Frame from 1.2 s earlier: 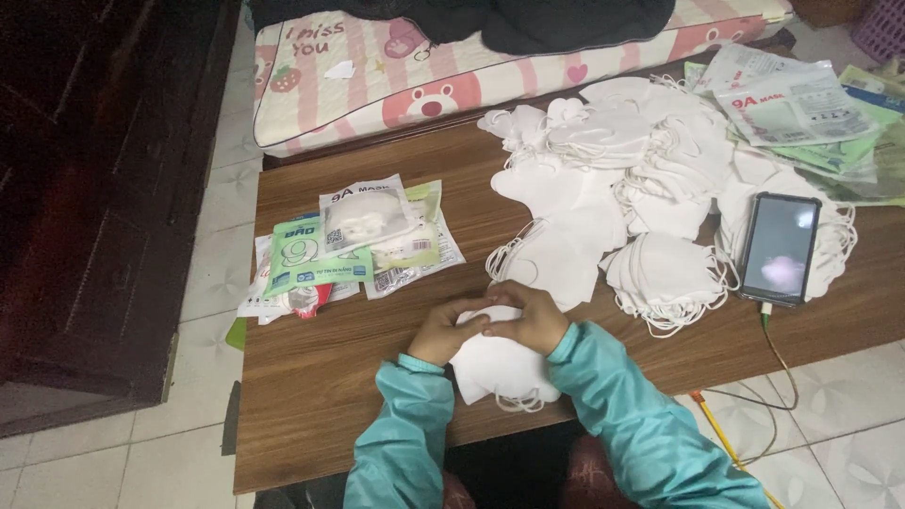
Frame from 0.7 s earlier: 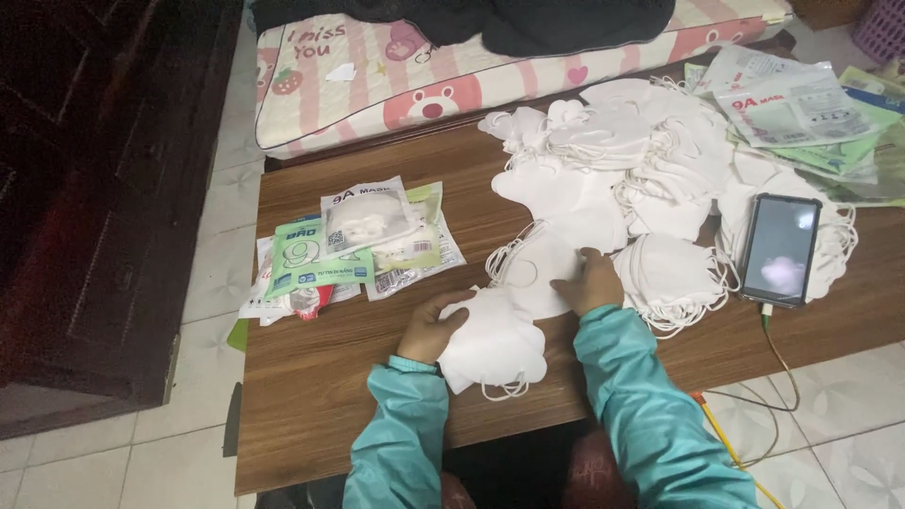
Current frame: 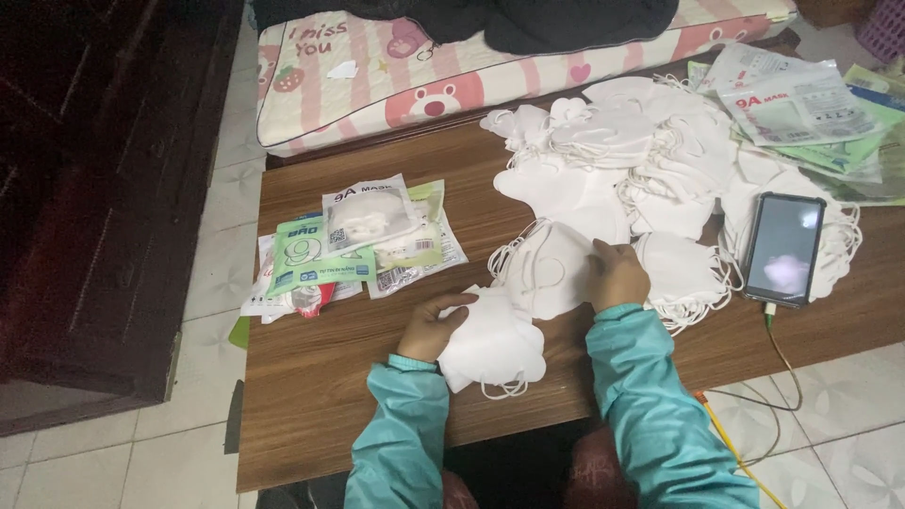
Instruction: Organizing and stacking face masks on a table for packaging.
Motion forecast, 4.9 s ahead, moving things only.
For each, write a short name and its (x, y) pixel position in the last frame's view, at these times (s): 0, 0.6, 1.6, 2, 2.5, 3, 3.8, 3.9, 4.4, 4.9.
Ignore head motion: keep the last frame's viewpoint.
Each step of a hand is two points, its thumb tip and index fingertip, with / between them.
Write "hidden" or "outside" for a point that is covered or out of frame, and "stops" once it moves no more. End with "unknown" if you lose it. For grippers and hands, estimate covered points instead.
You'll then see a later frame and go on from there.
stack of white face masks: (491, 345) (483, 343) (488, 344) (500, 364) (455, 278) (495, 291) (482, 302) (484, 299) stops
white folded face mask: (549, 270) (547, 316) (490, 334) hidden hidden hidden hidden hidden hidden hidden
white folded face mask: hidden (554, 239) (556, 265) (503, 347) hidden hidden hidden hidden hidden hidden
left hand: (467, 310)/(472, 296) (457, 292)/(472, 297) (461, 306)/(466, 292) (480, 302)/(483, 307) (412, 287)/(405, 281) (486, 325)/(455, 286) (494, 334)/(465, 287) (503, 336)/(477, 292) (498, 330)/(472, 291) (499, 334)/(480, 303)
right hand: (594, 258)/(597, 244) (565, 272)/(559, 263) (601, 246)/(605, 237) (509, 321)/(510, 304) (508, 345)/(508, 287) (505, 316)/(522, 259) (520, 336)/(511, 248) (514, 334)/(511, 250) (499, 330)/(516, 248) (493, 320)/(513, 252)

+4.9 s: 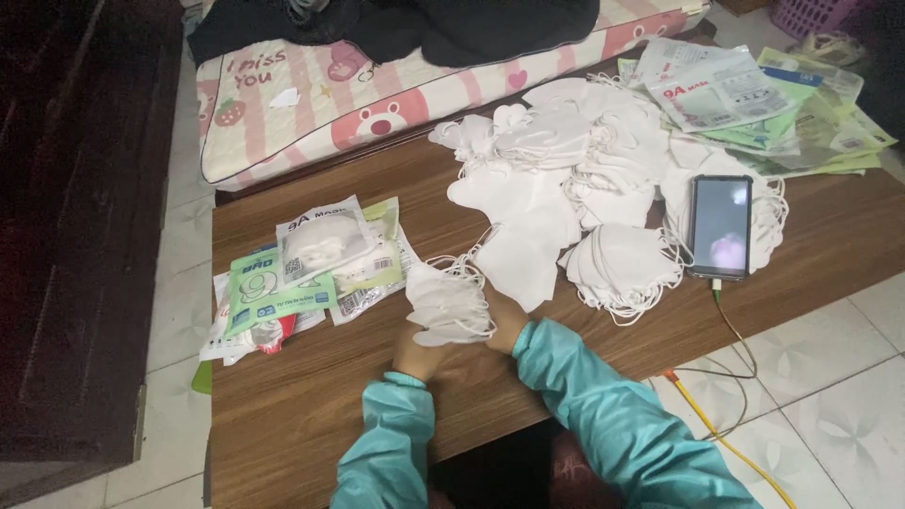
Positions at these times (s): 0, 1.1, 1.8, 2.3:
stack of white face masks: (450, 301) (442, 291) (416, 306) (419, 306)
left hand: (465, 339)/(444, 311) (465, 325)/(434, 317) (393, 292)/(403, 288) (394, 290)/(407, 287)
right hand: (455, 325)/(468, 257) (475, 307)/(489, 242) (474, 296)/(462, 266) (470, 303)/(464, 269)

